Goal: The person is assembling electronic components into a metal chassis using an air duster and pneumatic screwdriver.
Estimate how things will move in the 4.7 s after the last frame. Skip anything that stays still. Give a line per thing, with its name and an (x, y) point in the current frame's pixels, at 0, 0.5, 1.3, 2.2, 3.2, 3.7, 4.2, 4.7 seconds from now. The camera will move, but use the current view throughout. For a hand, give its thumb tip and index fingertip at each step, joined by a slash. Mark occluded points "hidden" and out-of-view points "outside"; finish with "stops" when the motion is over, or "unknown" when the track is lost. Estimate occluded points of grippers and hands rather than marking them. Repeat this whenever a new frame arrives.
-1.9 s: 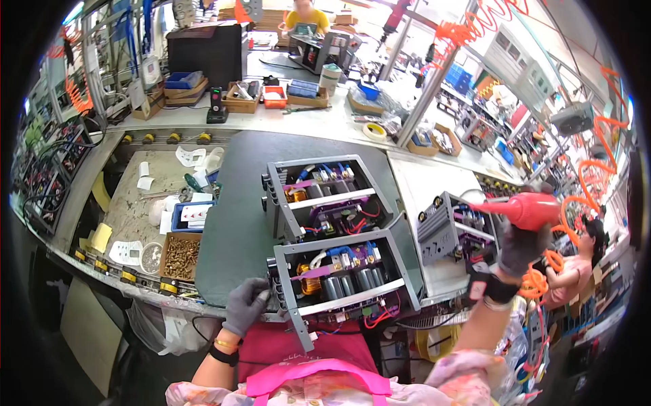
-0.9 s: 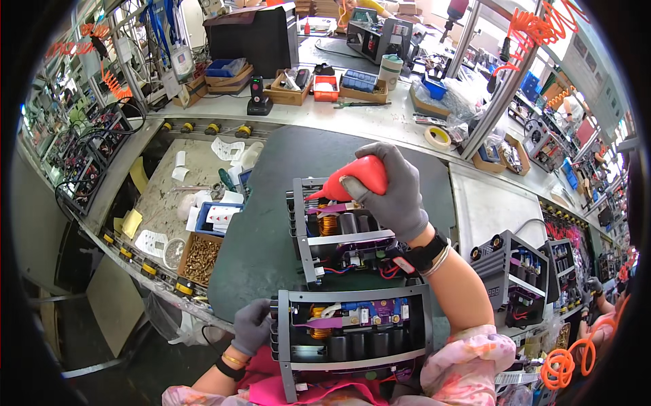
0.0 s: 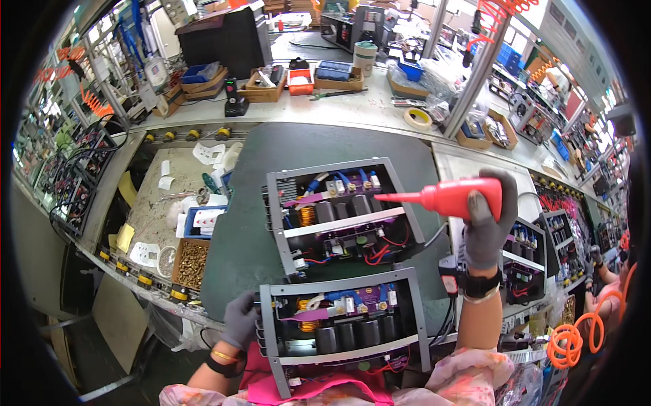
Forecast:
red glue squeeze bottle: (456, 198) (451, 233) (454, 229) (346, 246) (319, 211) (322, 223) (483, 185) (364, 158)
grey metal chassis with purple circuit boards: (341, 216) (343, 219) (345, 210) (338, 200) (328, 192) (328, 195) (355, 191) (335, 178)
left hand: (261, 306)/(262, 296) (268, 254)/(277, 253) (271, 231)/(287, 236) (280, 224)/(292, 233) (281, 223)/(289, 235) (282, 244)/(280, 222) (309, 219)/(288, 209) (282, 167)/(278, 180)
right hand: (470, 194)/(484, 175) (460, 229)/(475, 212) (472, 223)/(478, 211) (337, 252)/(340, 228) (311, 213)/(322, 179) (318, 224)/(325, 190) (499, 210)/(537, 160) (348, 166)/(366, 135)

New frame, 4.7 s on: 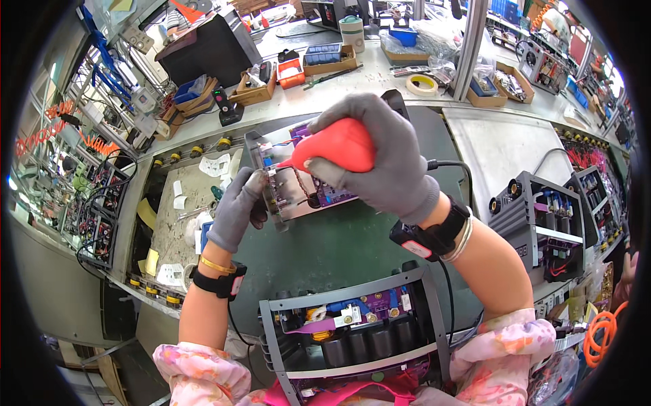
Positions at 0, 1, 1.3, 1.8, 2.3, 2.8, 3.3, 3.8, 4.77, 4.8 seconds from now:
red glue squeeze bottle: (334, 148) (360, 193) (446, 220) (510, 265) (524, 303) (502, 329) (471, 258) (472, 267) (464, 288) (464, 288)
grey metal chassis with purple circuit boards: (320, 173) (334, 170) (342, 183) (353, 199) stops
left hand: (262, 173)/(266, 185) (280, 216)/(274, 216) (297, 247)/(286, 234) (303, 267)/(296, 248) (194, 272)/(194, 272) (202, 272)/(193, 264) (194, 273)/(193, 275) (198, 263)/(197, 267) (176, 273)/(180, 272) (177, 274)/(182, 273)
right hand: (317, 162)/(328, 120) (347, 206)/(362, 160) (502, 239)/(511, 164) (573, 260)/(548, 205) (543, 296)/(524, 286) (512, 339)/(497, 307) (457, 273)/(479, 252) (458, 278)/(485, 260) (525, 300)/(549, 309) (524, 298)/(547, 308)

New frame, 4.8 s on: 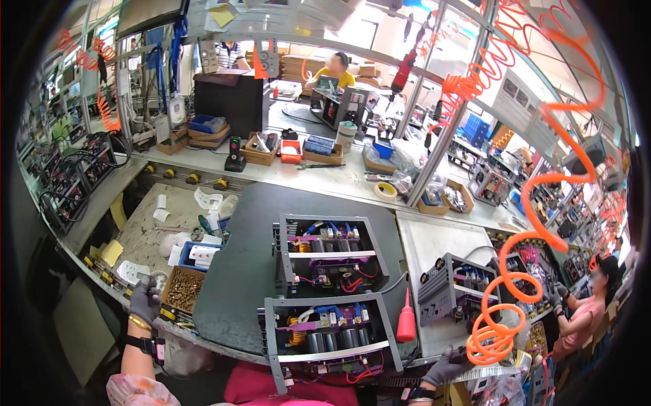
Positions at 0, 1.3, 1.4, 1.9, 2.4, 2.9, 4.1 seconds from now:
pneumatic screwdriver: hidden outside outside (295, 379) (300, 350) (291, 341) (275, 274)
left hand: (144, 274)/(148, 276) (268, 349)/(280, 362) (266, 344)/(280, 361) (289, 379)/(274, 339) (295, 370)/(285, 340) (296, 371)/(284, 340) (242, 283)/(262, 306)
right hand: (452, 346)/(474, 352) outside/(393, 320) outside/(395, 323) (342, 393)/(375, 288) (292, 361)/(317, 280) (267, 353)/(284, 287) (265, 283)/(292, 198)

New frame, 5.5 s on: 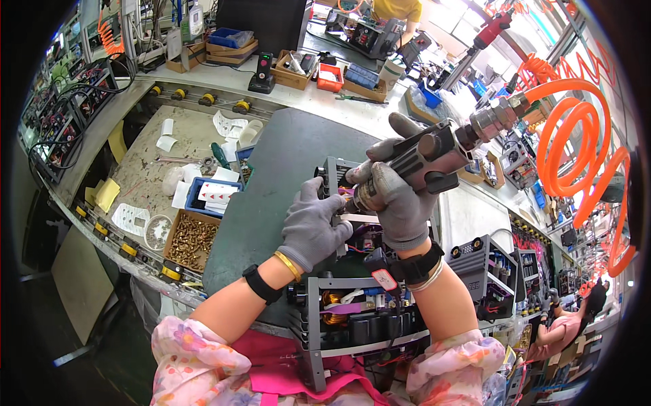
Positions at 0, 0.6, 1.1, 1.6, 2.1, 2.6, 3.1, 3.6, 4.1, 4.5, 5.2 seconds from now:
red glue squeeze bottle: hidden hidden (432, 295) (432, 295) (432, 295) (436, 293) (500, 341) (465, 268) (449, 247) (471, 242) (433, 186)
grey metal chassis with purple circuit boards: (364, 211) (364, 211) (364, 211) (364, 211) (364, 211) (364, 211) (364, 211) (364, 211) (364, 211) (371, 212) (379, 184)
grey metal chassis with purple circuit boards: (366, 320) (366, 320) (366, 320) (366, 320) (339, 300) (358, 313) (360, 312) (366, 319) stops
pneumatic screwdriver: (422, 162) (407, 150) (569, 313) (499, 343) (490, 341) (482, 348) stops
left hand: (343, 223)/(338, 201) (345, 225)/(340, 200) (335, 218)/(335, 197) (311, 226)/(317, 203) (246, 257)/(256, 251) (284, 290)/(283, 274) (278, 286)/(282, 272) (278, 287)/(283, 276) (291, 259)/(291, 249) (314, 262)/(306, 237) (337, 172)/(325, 182)
right hand: (374, 167)/(397, 120) (362, 165)/(374, 123) (565, 309)/(578, 262) (484, 334)/(497, 332) (469, 341)/(487, 341) (427, 308)/(451, 294) (502, 360)/(521, 341) (469, 272)/(491, 247) (463, 249)/(472, 225) (501, 245)/(488, 224) (435, 192)/(452, 172)

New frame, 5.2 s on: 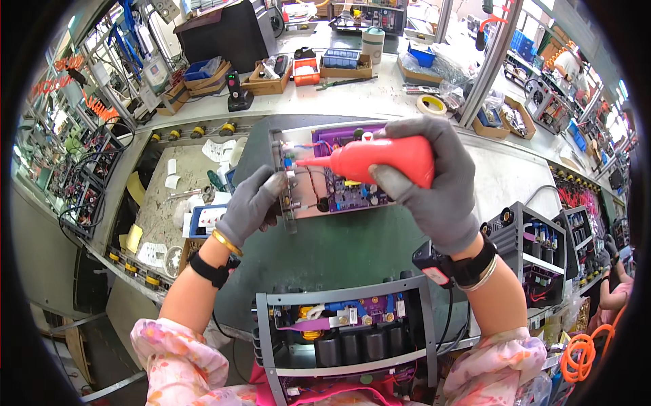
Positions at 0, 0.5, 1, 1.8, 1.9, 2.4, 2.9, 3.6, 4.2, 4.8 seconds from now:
red glue squeeze bottle: (379, 161) (364, 172) (361, 180) (377, 404) outside (287, 392) outside (459, 399) (454, 402) outside
grey metal chassis with purple circuit boards: (346, 173) (342, 170) (347, 161) (333, 166) stops
left hand: (280, 175)/(282, 188) (280, 172)/(283, 189) (279, 168)/(283, 184) (241, 286)/(255, 286) (247, 314)/(257, 308) (272, 370)/(279, 355) (300, 401)/(292, 363) (296, 400)/(289, 355) (293, 396)/(283, 351) (298, 400)/(291, 358)
right hand: (377, 170)/(395, 134) (360, 178)/(378, 143) (359, 189)/(375, 154) outside outside (314, 395)/(297, 401) outside/(373, 403) (473, 403)/(496, 378) (458, 403)/(488, 386) outside

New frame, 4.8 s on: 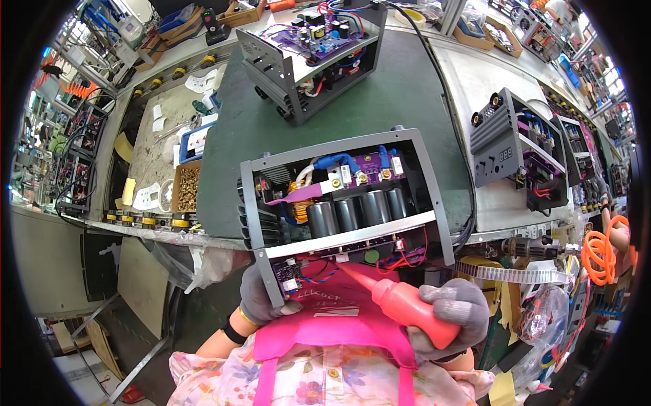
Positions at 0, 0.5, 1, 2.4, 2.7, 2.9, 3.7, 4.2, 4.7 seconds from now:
red glue squeeze bottle: (410, 309) (408, 305) (393, 327) (474, 359) (495, 379) (506, 359) (505, 307) (453, 272) (333, 251)
grey metal chassis with purple circuit boards: (344, 211) (341, 211) (336, 210) (381, 220) (375, 207) (367, 189) (326, 140) (333, 155) (327, 153)
left hand: (302, 309)/(291, 260) (305, 310)/(292, 257) (308, 310)/(292, 260) (289, 278)/(275, 220) (292, 262)/(276, 221) (263, 227)/(253, 186) (222, 154)/(233, 141) (235, 183)/(248, 184) (213, 190)/(241, 178)
right hand: (401, 323)/(439, 303) (394, 318)/(428, 308) (388, 359)/(425, 331) (450, 368)/(502, 359) (469, 389)/(516, 372) (486, 370)/(522, 353) (495, 325)/(527, 293) (448, 319)/(502, 264) (339, 275)/(359, 254)

